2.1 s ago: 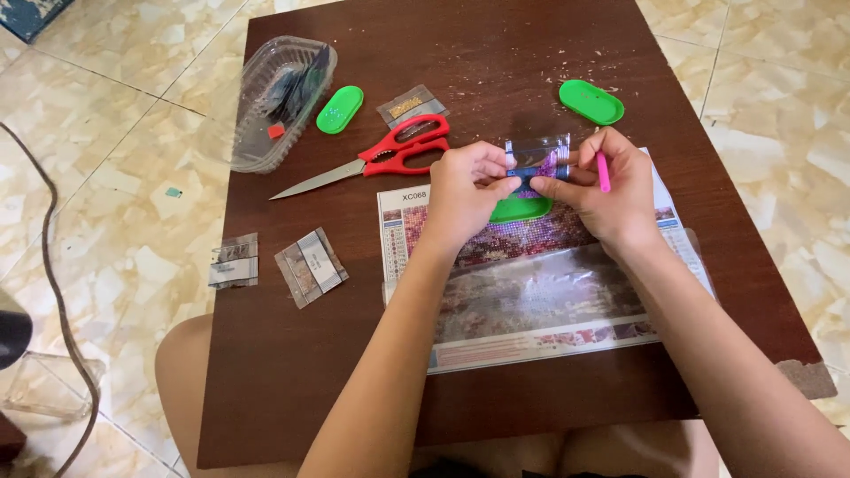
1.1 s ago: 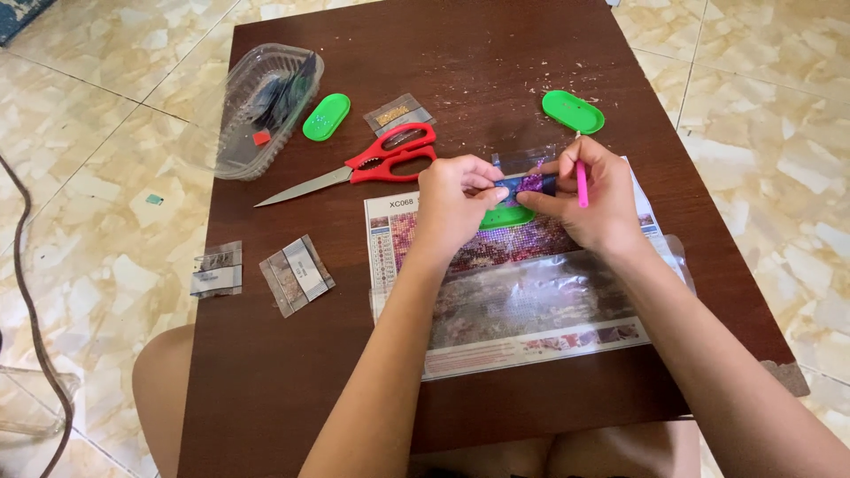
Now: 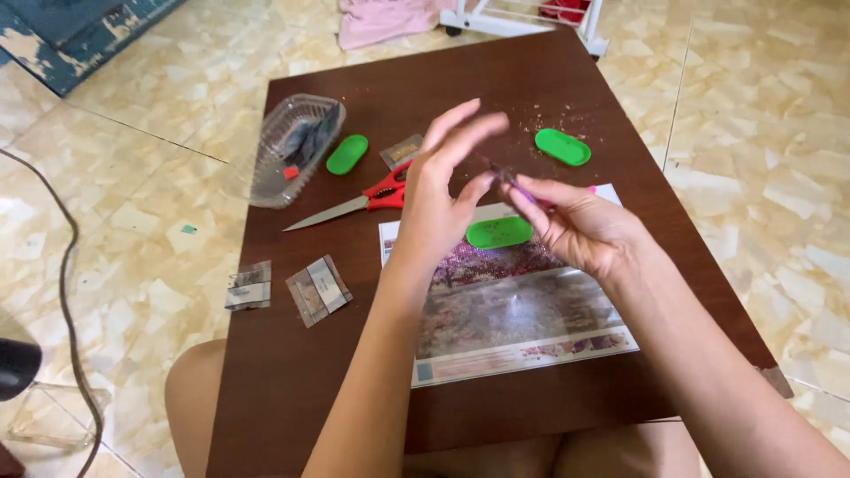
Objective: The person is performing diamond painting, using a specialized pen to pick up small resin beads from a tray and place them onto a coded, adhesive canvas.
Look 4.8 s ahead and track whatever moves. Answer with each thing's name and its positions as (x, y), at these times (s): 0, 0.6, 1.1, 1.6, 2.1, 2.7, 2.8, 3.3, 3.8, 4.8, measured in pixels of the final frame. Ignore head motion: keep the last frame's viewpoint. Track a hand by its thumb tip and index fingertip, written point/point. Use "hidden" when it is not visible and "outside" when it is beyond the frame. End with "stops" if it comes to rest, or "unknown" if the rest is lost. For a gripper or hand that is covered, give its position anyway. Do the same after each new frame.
small clear packet of purple beads: (506, 178) (256, 124) hidden hidden hidden hidden hidden hidden hidden hidden
pink diamond painting pen: (558, 200) (571, 209) (603, 209) (670, 234) (615, 270) (586, 254) (600, 252) (653, 245) (606, 259) (645, 215)
green oval bead tray: (499, 232) (499, 232) (499, 232) (498, 233) (493, 231) (523, 244) (531, 250) (547, 273) (549, 277) (550, 280)
left hand: (491, 171)/(505, 113) (245, 138)/(245, 136) (286, 117)/(271, 130) (495, 220)/(486, 208) (498, 257)/(485, 225) (540, 270)/(507, 242) (547, 276)/(515, 244) (554, 303)/(535, 262) (557, 301)/(536, 263) (555, 306)/(534, 279)
right hand: (527, 176)/(528, 177) (547, 183)/(550, 199) (571, 187)/(572, 201) (646, 206)/(631, 213) (561, 295)/(582, 272) (546, 275)/(561, 261) (565, 266)/(575, 252) (648, 233)/(609, 218) (572, 257)/(577, 266) (609, 207)/(605, 232)

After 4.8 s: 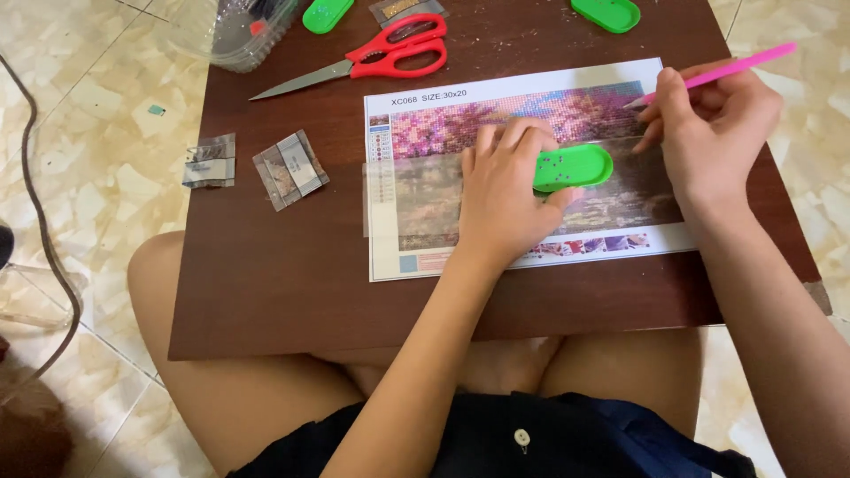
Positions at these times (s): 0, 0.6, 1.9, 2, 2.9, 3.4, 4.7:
pink diamond painting pen: (711, 76) (742, 85) (708, 92) (707, 92) (665, 117) (634, 125) (716, 94)
left hand: (572, 194)/(552, 159) (575, 189)/(559, 129) stops
right hand: (664, 66)/(651, 102) (705, 69)/(686, 102) (663, 84)/(671, 110) (662, 84)/(670, 112) (614, 109)/(625, 135) (591, 121)/(600, 144) (673, 82)/(676, 113)

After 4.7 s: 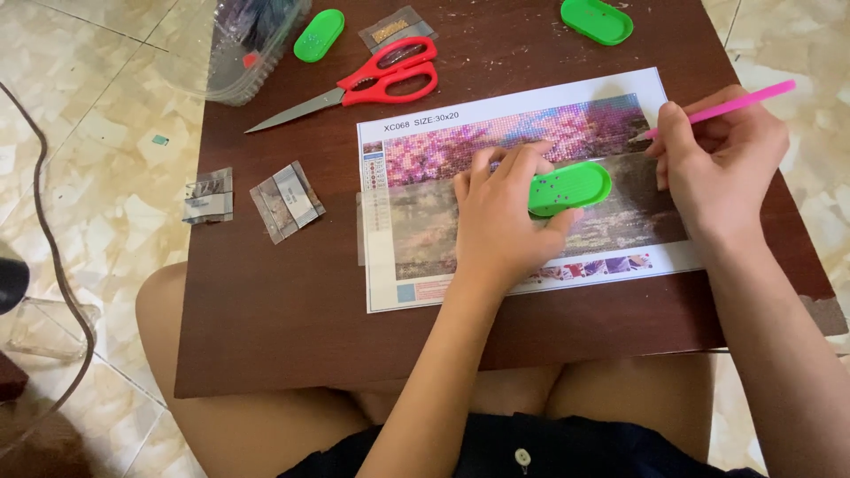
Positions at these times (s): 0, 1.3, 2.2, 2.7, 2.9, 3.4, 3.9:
pink diamond painting pen: (713, 112) (646, 157) (745, 116) (706, 115) (703, 116) stops
right hand: (668, 101)/(673, 132) (601, 151)/(609, 176) (699, 106)/(699, 131) (663, 107)/(668, 137) (657, 106)/(663, 134) stops

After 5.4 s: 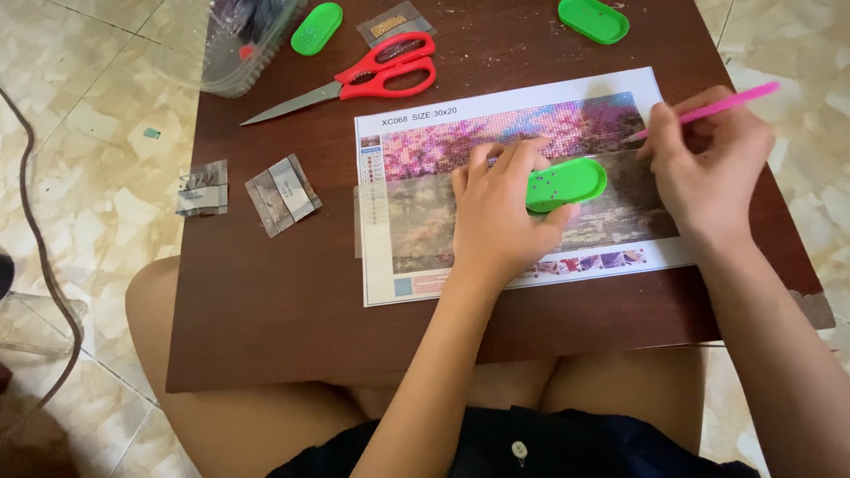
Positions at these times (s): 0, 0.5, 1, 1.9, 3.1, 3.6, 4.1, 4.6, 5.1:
pink diamond painting pen: (703, 113) (628, 152) (616, 156) (693, 113) (628, 158) (624, 163) (705, 116) (693, 117) (676, 132)
left hand: (571, 209)/(550, 147) (565, 214)/(541, 175) (564, 212)/(538, 179) (570, 209)/(549, 149) (566, 211)/(542, 174) (564, 211)/(542, 177) (570, 209)/(549, 147) (570, 210)/(549, 150) (572, 211)/(547, 156)
right hand: (658, 106)/(660, 128) (585, 145)/(591, 165) (573, 152)/(582, 171) (650, 103)/(655, 130) (584, 155)/(591, 176) (585, 158)/(590, 181) (660, 103)/(664, 136) (651, 108)/(652, 138) (628, 117)/(630, 140)

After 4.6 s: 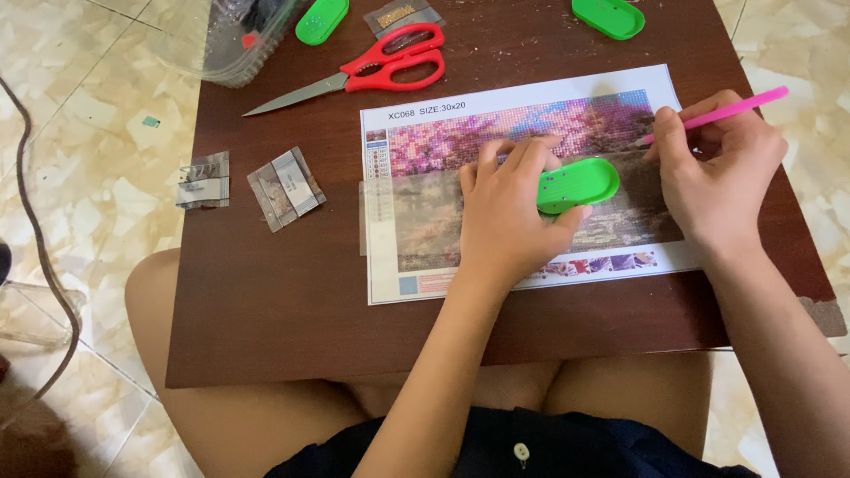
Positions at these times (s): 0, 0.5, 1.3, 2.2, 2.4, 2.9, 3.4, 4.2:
pink diamond painting pen: (711, 117) (694, 133) (617, 165) (717, 120) (710, 120) (763, 115) (744, 163) (656, 182)
left hand: (582, 210)/(561, 148) (583, 211)/(559, 154) (571, 209)/(552, 177) (583, 210)/(562, 147) (584, 210)/(560, 147) (585, 210)/(562, 149) (588, 220)/(559, 186) (587, 219)/(556, 186)
right hand: (667, 106)/(667, 138) (644, 116)/(645, 140) (572, 160)/(575, 179) (670, 105)/(675, 137) (666, 109)/(671, 137) (737, 92)/(735, 115) (690, 135)/(685, 165) (608, 176)/(614, 196)

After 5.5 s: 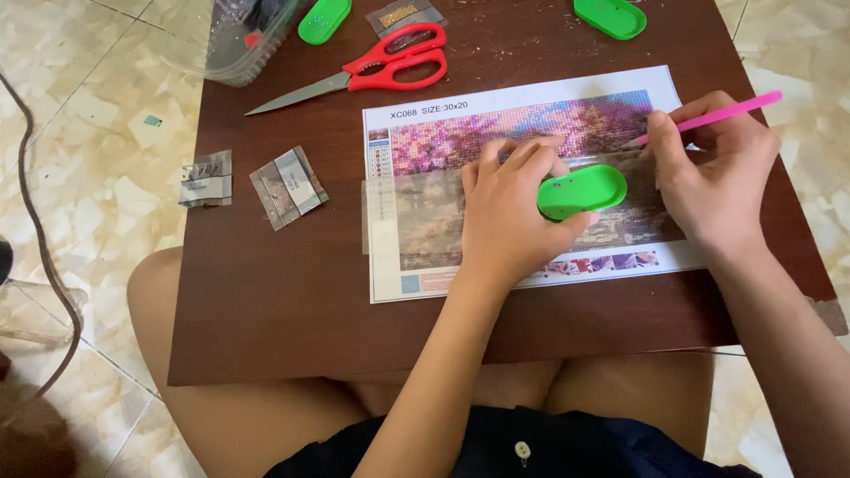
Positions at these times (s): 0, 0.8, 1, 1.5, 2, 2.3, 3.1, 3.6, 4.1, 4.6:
pink diamond painting pen: (704, 119) (676, 149) (655, 152) (648, 156) (721, 125) (699, 124) (711, 121) (698, 124) (735, 116) (788, 114)
right hand: (656, 110)/(660, 135) (623, 137)/(626, 158) (607, 147)/(611, 163) (605, 149)/(611, 169) (671, 109)/(676, 135) (653, 111)/(659, 136) (668, 107)/(667, 133) (651, 112)/(657, 134) (692, 98)/(689, 123) (759, 99)/(753, 120)

